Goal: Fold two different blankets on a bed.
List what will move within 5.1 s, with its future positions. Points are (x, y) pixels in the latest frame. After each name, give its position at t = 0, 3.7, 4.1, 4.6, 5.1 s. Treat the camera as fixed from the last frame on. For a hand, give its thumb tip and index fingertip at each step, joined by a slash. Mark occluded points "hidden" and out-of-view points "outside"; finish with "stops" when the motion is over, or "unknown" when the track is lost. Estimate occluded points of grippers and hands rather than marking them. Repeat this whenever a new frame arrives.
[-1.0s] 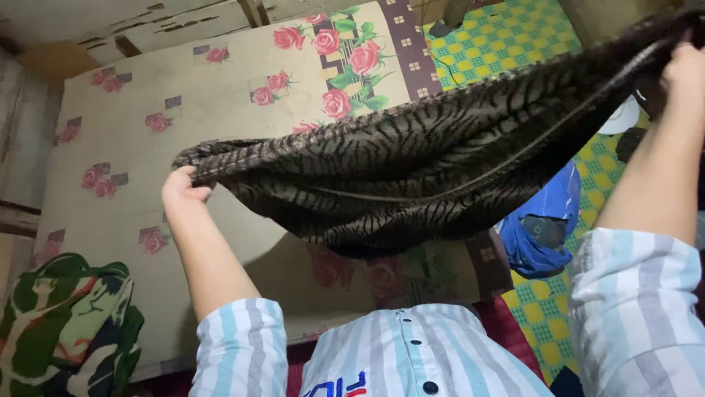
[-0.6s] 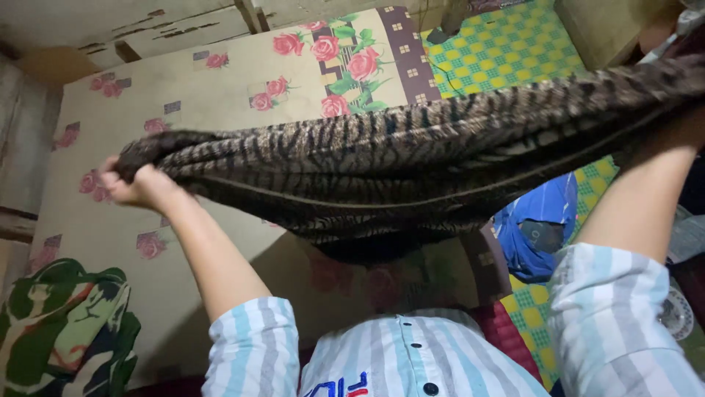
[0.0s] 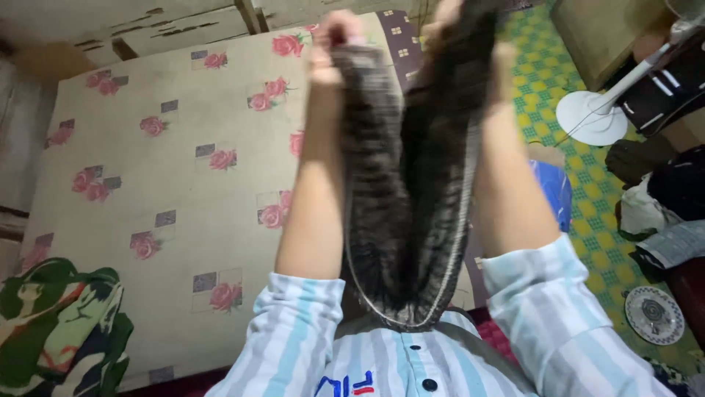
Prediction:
brown tiger-striped blanket: (413, 198) (378, 51) (354, 165) (361, 224) (358, 212)
left hand: (362, 42)/(354, 32) (287, 44)/(293, 42) (341, 206)/(343, 189) (353, 313)/(361, 301) (329, 227)/(334, 220)
right hand: (448, 26)/(439, 31) outside (427, 162)/(430, 154) (420, 273)/(421, 283) (403, 198)/(408, 193)

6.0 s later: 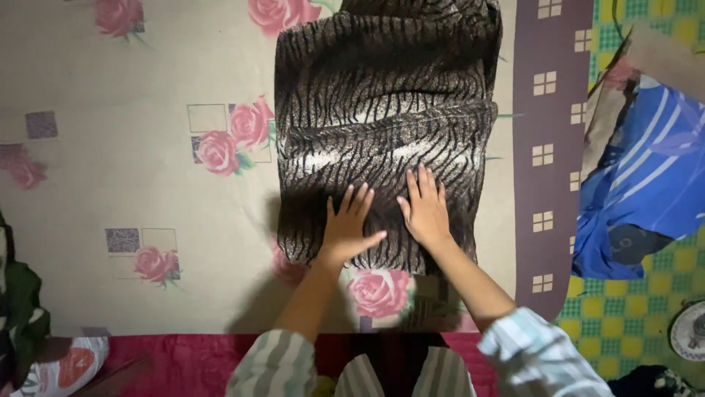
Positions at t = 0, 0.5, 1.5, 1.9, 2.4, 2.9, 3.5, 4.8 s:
brown tiger-striped blanket: (384, 138) (384, 138) (395, 185) (388, 181) (389, 134) (387, 136) (385, 140) (356, 156)
left hand: (385, 234)/(369, 191) (383, 227)/(368, 187) (354, 287)/(373, 259) (332, 218)/(347, 203) (316, 68)/(319, 64) (348, 69)/(336, 49) (371, 96)/(355, 69) (315, 131)/(276, 98)
right hand: (399, 199)/(411, 171) (399, 210)/(412, 177) (446, 312)/(422, 254) (445, 224)/(435, 203) (416, 62)/(419, 52) (386, 53)/(391, 32) (377, 82)/(393, 54) (407, 122)/(425, 129)

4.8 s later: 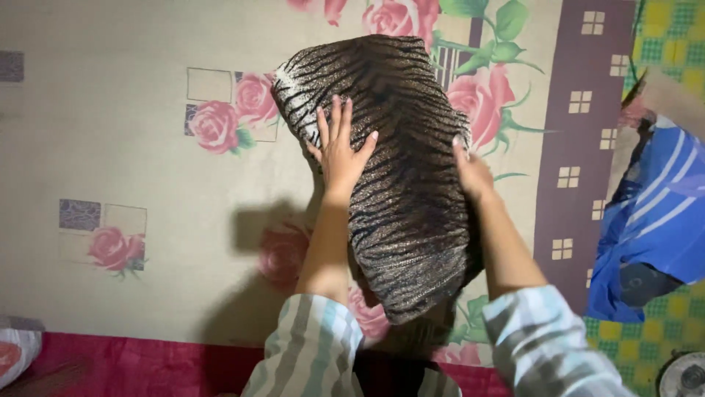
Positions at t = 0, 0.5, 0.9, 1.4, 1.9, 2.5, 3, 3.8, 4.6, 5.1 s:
brown tiger-striped blanket: (394, 171) (365, 218) (296, 360) outside outside outside outside outside outside outside
left hand: (377, 136)/(348, 100) (317, 199)/(299, 180) (254, 245)/(245, 210) (130, 260)/(136, 224) (9, 332)/(37, 264) outside outside outside outside outside
right hand: (457, 143)/(467, 155) (429, 177)/(434, 171) (411, 233)/(400, 213) (325, 232)/(326, 186) (246, 235)/(271, 170) outside/(29, 318) outside outside outside outside/(10, 235)

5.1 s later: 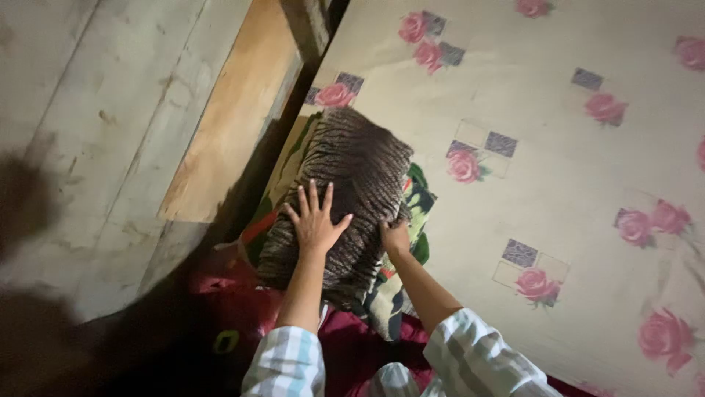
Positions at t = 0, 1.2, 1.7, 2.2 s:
brown tiger-striped blanket: (342, 204) (390, 294) stops
left hand: (352, 216)/(329, 182) (495, 138)/(498, 110) outside outside
right hand: (382, 217)/(398, 220) (665, 179)/(639, 154) outside outside

